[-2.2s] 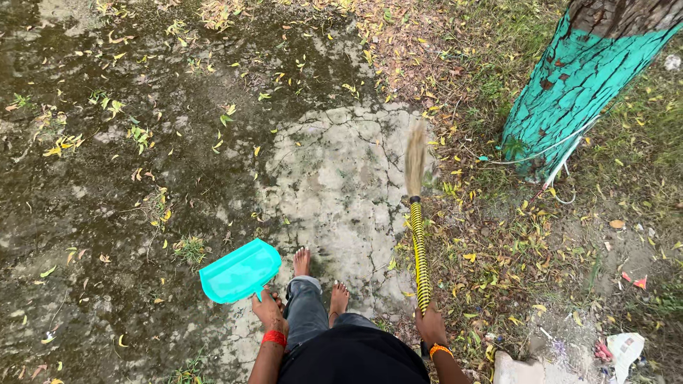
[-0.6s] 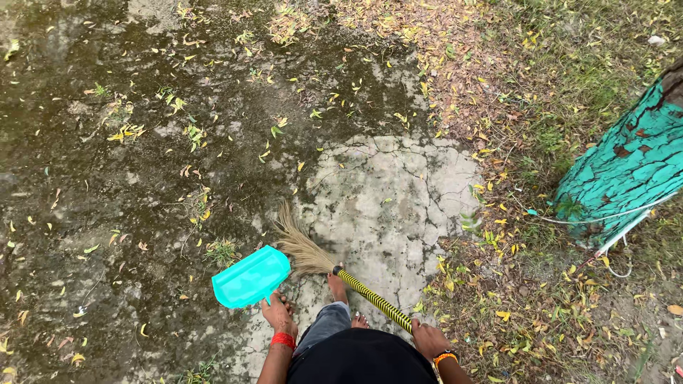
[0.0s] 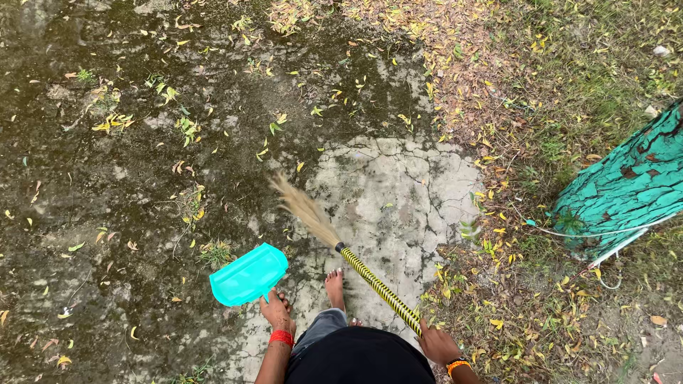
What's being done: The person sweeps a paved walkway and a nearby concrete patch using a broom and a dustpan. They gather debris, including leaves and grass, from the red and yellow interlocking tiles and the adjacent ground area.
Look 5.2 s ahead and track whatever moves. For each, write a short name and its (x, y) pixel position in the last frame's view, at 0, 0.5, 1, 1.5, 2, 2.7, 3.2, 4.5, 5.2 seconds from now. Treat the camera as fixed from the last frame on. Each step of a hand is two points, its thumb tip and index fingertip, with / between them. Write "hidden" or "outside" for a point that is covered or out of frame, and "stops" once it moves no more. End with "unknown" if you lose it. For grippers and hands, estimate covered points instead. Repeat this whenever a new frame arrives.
turquoise plastic dustpan: (250, 275) (229, 288) (231, 271) (226, 276) (295, 250) (347, 258) (446, 292) (398, 339) outside
grass broom with yellow-black striped handle: (348, 256) (376, 226) (326, 257) (425, 183) (360, 272) (519, 342) outside outside outside
left hand: (271, 286)/(271, 286) (253, 294)/(252, 295) (255, 280)/(255, 282) (249, 286)/(240, 286) (311, 266)/(309, 266) (356, 276)/(354, 279) (434, 315)/(431, 313) (377, 347)/(376, 342) outside
right hand: (411, 332)/(418, 320) (395, 306)/(408, 297) (391, 292)/(393, 278) (394, 235)/(413, 236) (406, 345)/(410, 333) outside outside outside outside

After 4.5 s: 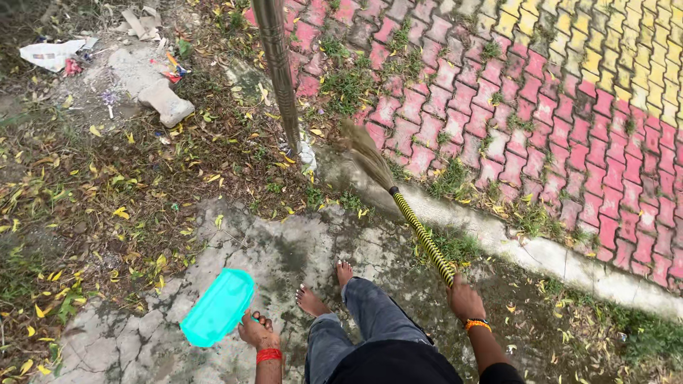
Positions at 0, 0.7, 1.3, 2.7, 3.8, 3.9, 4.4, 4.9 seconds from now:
turquoise plastic dustpan: (218, 308) (309, 221) (418, 155) (430, 40) (457, 2) (456, 7) outside outside
grass broom with yellow-black striped handle: (401, 204) (434, 218) (500, 224) (534, 128) (536, 67) (514, 56) (532, 57) (507, 28)
left hand: (243, 306)/(242, 309) (322, 233)/(323, 231) (421, 180)/(421, 181) (436, 60)/(434, 63) (465, 20)/(462, 25) (465, 21)/(462, 24) (470, 8)/(468, 11) outside
right hand: (443, 283)/(457, 276) (432, 271)/(441, 270) (451, 292)/(471, 297) (505, 162)/(507, 173) (530, 109)/(538, 112) (528, 100)/(532, 97) (548, 113)/(557, 112) (519, 66)/(522, 68)

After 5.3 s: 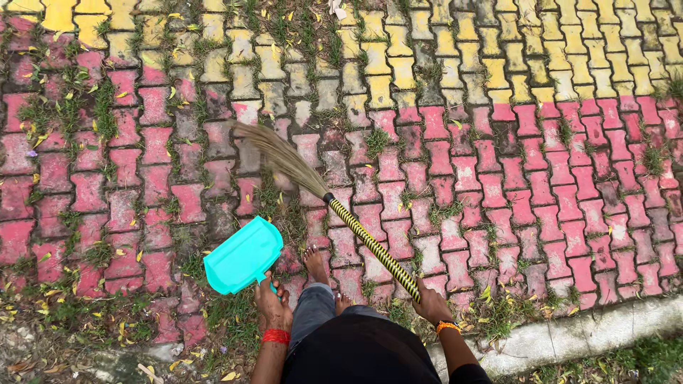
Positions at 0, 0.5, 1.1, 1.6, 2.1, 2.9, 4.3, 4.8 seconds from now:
turquoise plastic dustpan: (243, 256) (217, 256) (232, 237) (211, 254) (216, 196) (206, 170) (121, 117) (111, 166)
grass broom with yellow-black striped handle: (338, 208) (378, 228) (370, 172) (322, 185) (347, 136) (261, 157) (226, 72) (245, 56)
left hand: (264, 276)/(268, 270) (241, 269)/(243, 266) (253, 256)/(256, 254) (235, 266)/(238, 263) (241, 212)/(241, 211) (234, 179)/(236, 178) (150, 120)/(154, 120) (137, 158)/(141, 162)
right hand: (409, 298)/(417, 270) (397, 298)/(412, 279) (404, 267)/(420, 254) (376, 237)/(376, 221) (401, 218)/(408, 201) (357, 159)/(345, 143) (305, 124)/(306, 104) (283, 101)/(294, 94)

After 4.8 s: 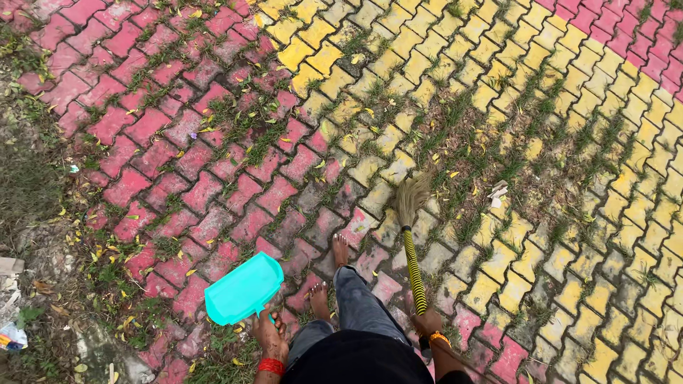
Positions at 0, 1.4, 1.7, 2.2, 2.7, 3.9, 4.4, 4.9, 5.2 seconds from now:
turquoise plastic dustpan: (244, 289) (259, 201) (265, 159) (250, 135) (256, 113) (256, 46) (240, 56) (229, 111) (221, 160)
grass broom with yellow-black striped handle: (409, 243) (343, 166) (388, 145) (389, 138) (308, 110) (320, 73) (388, 38) (299, 92) (296, 121)
left hand: (267, 299)/(266, 300) (281, 212)/(281, 212) (287, 179)/(288, 178) (269, 154)/(270, 153) (270, 128)/(273, 130) (269, 62)/(271, 66) (258, 71)/(260, 75) (247, 125)/(249, 125) (240, 169)/(242, 170)
right hand: (410, 313)/(422, 311) (407, 222)/(407, 212) (427, 227)/(436, 210) (393, 197)/(404, 195) (380, 174)/(381, 161) (385, 128)/(383, 116) (392, 96)/(402, 97) (361, 137)/(360, 126) (367, 182)/(368, 164)

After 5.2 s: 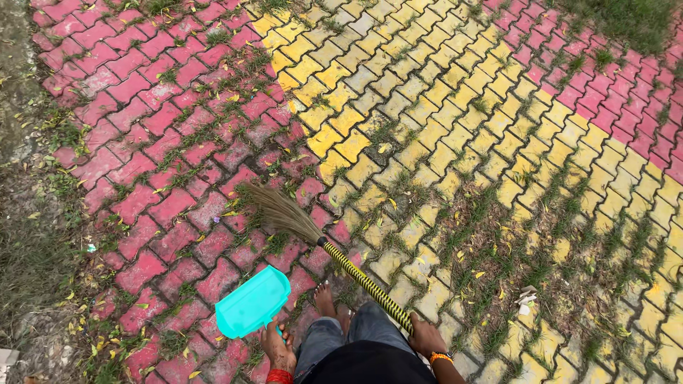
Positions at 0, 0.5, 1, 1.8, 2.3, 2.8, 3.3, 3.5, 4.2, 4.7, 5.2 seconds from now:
turquoise plastic dustpan: (253, 302) outside outside outside outside outside outside outside outside outside outside
grass broom with yellow-black striped handle: (332, 251) (416, 339) outside outside outside outside outside outside outside outside outside
left hand: (272, 314)/(274, 313) outside outside outside outside outside outside outside outside outside outside
right hand: (406, 331)/(407, 308) outside outside outside outside outside outside outside outside outside outside

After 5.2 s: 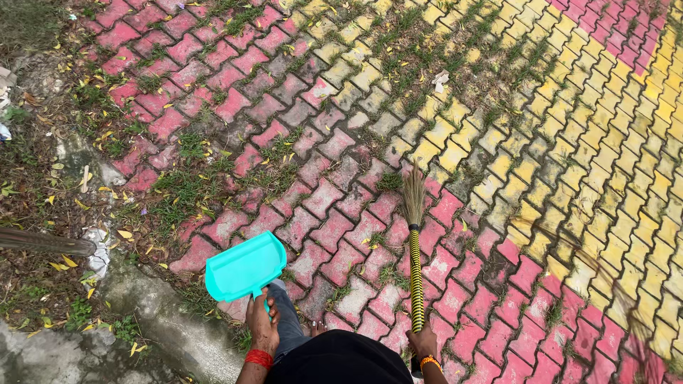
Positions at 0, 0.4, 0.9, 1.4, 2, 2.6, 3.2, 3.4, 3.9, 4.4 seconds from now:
turquoise plastic dustpan: (246, 267) (171, 213) (194, 129) (193, 67) (232, 19) outside outside outside outside outside
grass broom with yellow-black striped handle: (415, 244) (310, 194) (321, 127) (337, 79) (297, 28) outside outside outside outside outside
left hand: (264, 292)/(268, 287) (195, 231)/(197, 229) (208, 153)/(213, 153) (216, 77)/(218, 82) (246, 24)/(248, 31) outside/(175, 2) outside outside outside outside
right hand: (404, 326)/(420, 324) (348, 268)/(357, 252) (354, 208)/(366, 196) (344, 122)/(351, 129) (338, 64)/(344, 69) (278, 3)/(282, 8) outside outside outside outside

